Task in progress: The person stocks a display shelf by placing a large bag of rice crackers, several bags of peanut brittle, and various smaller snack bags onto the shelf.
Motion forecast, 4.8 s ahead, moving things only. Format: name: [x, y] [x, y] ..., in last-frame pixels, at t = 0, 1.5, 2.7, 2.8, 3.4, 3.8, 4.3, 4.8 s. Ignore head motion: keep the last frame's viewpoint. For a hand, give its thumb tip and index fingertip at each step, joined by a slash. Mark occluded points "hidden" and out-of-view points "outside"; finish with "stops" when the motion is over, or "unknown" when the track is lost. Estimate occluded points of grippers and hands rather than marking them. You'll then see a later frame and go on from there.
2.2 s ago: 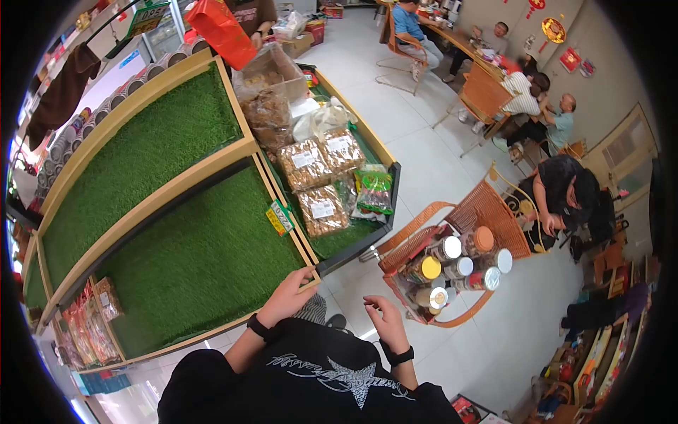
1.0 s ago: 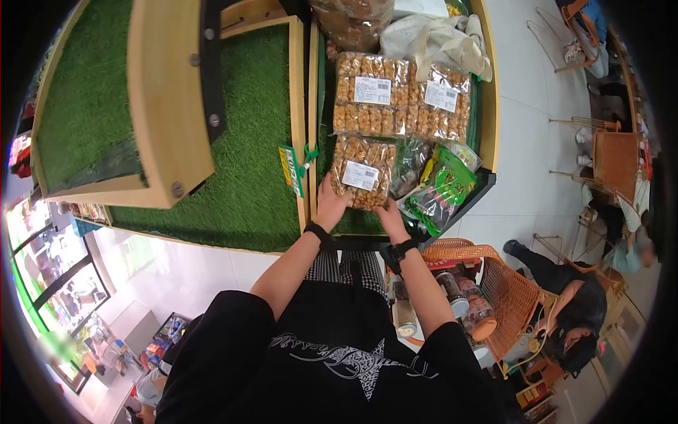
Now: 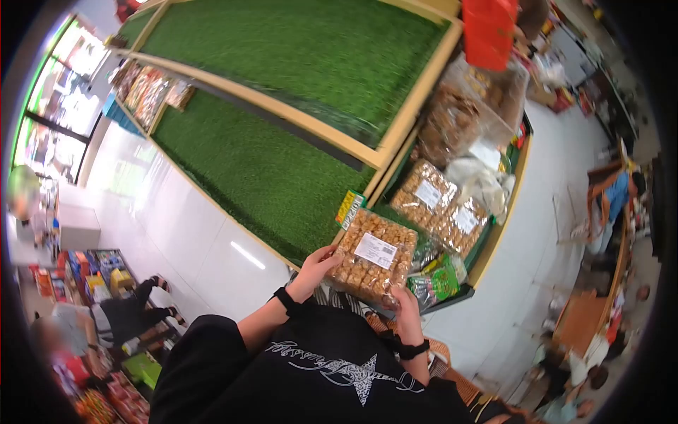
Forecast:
clear bag of peanut brittle: [373, 255] [113, 264] [88, 164] [87, 162] [106, 135] [124, 119] [166, 120] [196, 100]
left hand: [340, 257]/[338, 247] [117, 296]/[117, 283] [83, 190]/[88, 182] [81, 186]/[86, 178] [97, 154]/[104, 146] [114, 135]/[123, 125] [155, 128]/[165, 122] [182, 112]/[189, 105]
right hand: [397, 289]/[390, 284] [123, 280]/[129, 257] [93, 177]/[103, 163] [91, 176]/[102, 162] [107, 155]/[119, 146] [123, 140]/[135, 139] [164, 143]/[174, 145] [199, 117]/[211, 116]

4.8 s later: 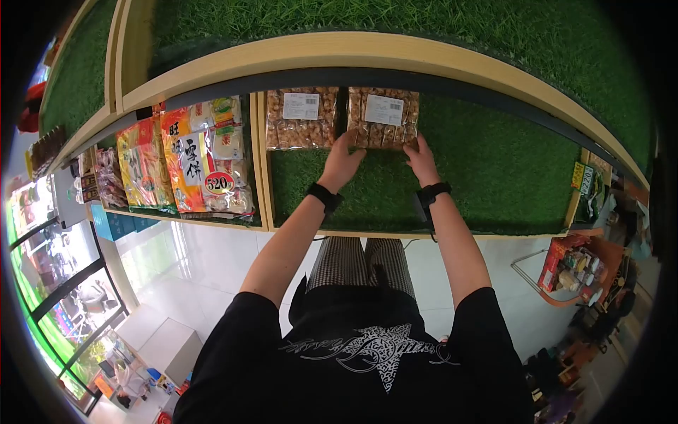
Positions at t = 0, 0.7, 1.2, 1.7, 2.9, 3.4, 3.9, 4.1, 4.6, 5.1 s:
left hand: [363, 151]/[352, 131] [311, 224]/[315, 204] [407, 279]/[418, 259] [497, 335]/[504, 318] [598, 298]/[601, 288] [611, 257]/[613, 246] [621, 229]/[619, 218] [622, 214]/[620, 204] [600, 161]/[586, 151] [595, 172]/[586, 168]
right hand: [404, 142]/[412, 130] [403, 234]/[409, 220] [434, 297]/[441, 285] [498, 343]/[503, 334] [560, 330]/[560, 326] [588, 284]/[587, 278] [616, 227]/[615, 220] [613, 203]/[611, 198] [595, 170]/[595, 163] [596, 176]/[594, 173]

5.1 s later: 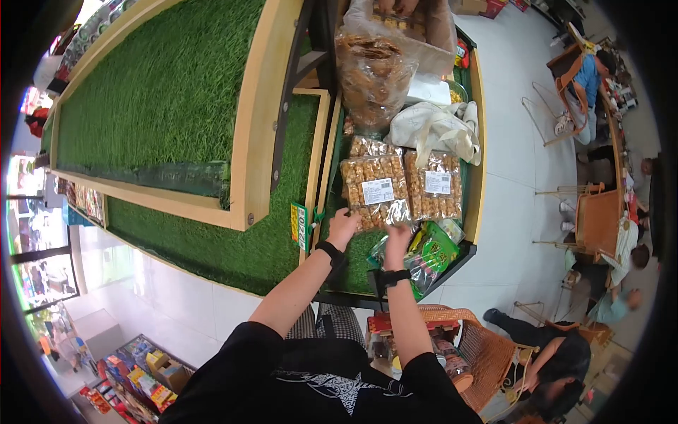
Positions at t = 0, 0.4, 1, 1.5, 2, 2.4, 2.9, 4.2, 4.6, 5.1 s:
clear bag of peanut brittle: [376, 192] [378, 191] [366, 210] [201, 322] [143, 370] [126, 352] [89, 298] [124, 225] [136, 187] [139, 184]
left hand: [363, 217]/[356, 214] [363, 223]/[361, 228] [348, 235]/[343, 246] [190, 374]/[194, 353] [163, 403]/[162, 394] [143, 385]/[143, 378] [99, 332]/[101, 326] [116, 235]/[125, 235] [125, 196]/[135, 194] [123, 200]/[131, 198]
right hand: [386, 226]/[400, 222] [384, 231]/[379, 230] [391, 243]/[380, 251] [250, 356]/[248, 338] [166, 388]/[163, 371] [143, 366]/[142, 353] [101, 305]/[104, 294] [128, 247]/[135, 248] [140, 200]/[149, 197] [150, 197]/[164, 193]

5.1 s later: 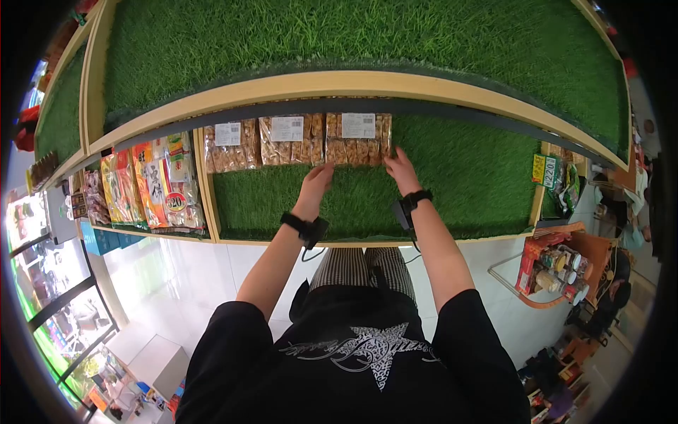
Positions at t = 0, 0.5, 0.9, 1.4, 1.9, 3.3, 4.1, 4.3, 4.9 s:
clear bag of peanut brittle: [576, 146] [576, 146] [576, 146] [576, 146] [576, 146] [576, 146] [572, 142] [573, 148] [590, 200]
left hand: [328, 168]/[330, 164] [317, 230]/[322, 223] [378, 252]/[380, 241] [471, 292]/[469, 281] [516, 310]/[515, 301] [577, 209]/[573, 203] [574, 154]/[559, 150] [568, 156]/[561, 161] [583, 220]/[571, 218]
right hand: [385, 156]/[394, 149] [427, 253]/[423, 247] [443, 275]/[443, 263] [493, 326]/[500, 316] [496, 345]/[504, 338] [586, 224]/[584, 220] [577, 158]/[576, 153] [580, 163]/[576, 165] [597, 215]/[594, 208]

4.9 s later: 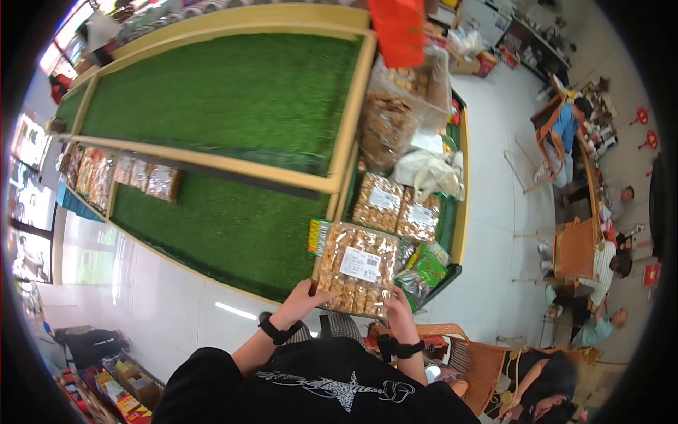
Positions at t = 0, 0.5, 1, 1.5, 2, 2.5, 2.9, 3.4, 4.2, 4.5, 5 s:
clear bag of peanut brittle: [357, 269] [164, 328] [117, 338] [82, 291] [73, 267] [65, 251] [65, 227] [75, 204] [106, 194] [115, 192] [119, 190]
left hand: [331, 294]/[322, 292] [167, 364]/[166, 350] [130, 371]/[129, 362] [91, 323]/[90, 318] [76, 296]/[77, 291] [64, 276]/[66, 269] [61, 248]/[62, 234] [69, 222]/[71, 207] [98, 202]/[104, 187] [106, 194]/[114, 186] [115, 192]/[120, 189]
right hand: [388, 298]/[388, 289] [195, 358]/[194, 333] [133, 349]/[128, 323] [92, 293]/[90, 272] [79, 271]/[84, 255] [69, 260]/[72, 245] [70, 239]/[74, 224] [78, 216]/[85, 201] [104, 204]/[118, 201] [115, 198]/[129, 197] [115, 195]/[127, 189]

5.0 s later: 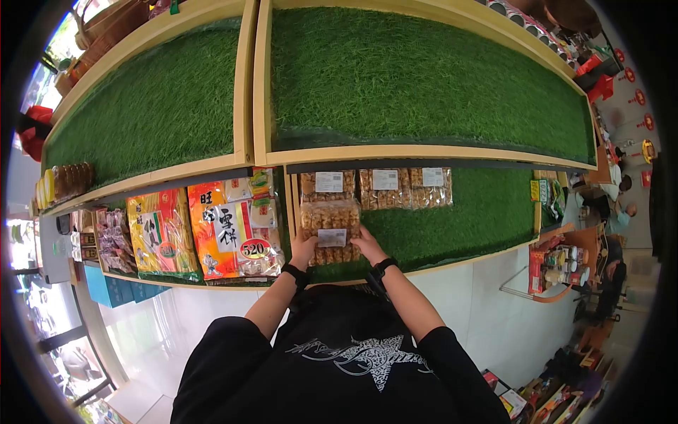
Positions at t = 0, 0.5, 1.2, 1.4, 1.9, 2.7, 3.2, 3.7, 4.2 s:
left hand: [317, 237]/[310, 229] [314, 233]/[303, 221] [477, 288]/[469, 262] [504, 300]/[508, 286] [542, 291]/[544, 289] [569, 268]/[570, 266] [578, 272]/[579, 268] [580, 249]/[580, 243] [580, 219]/[579, 213]
right hand: [350, 239]/[357, 221] [367, 247]/[375, 230] [506, 346]/[503, 340] [505, 360]/[503, 354] [530, 346]/[529, 341] [557, 308]/[556, 304] [576, 299]/[576, 295] [579, 270]/[578, 266] [584, 234]/[581, 230]

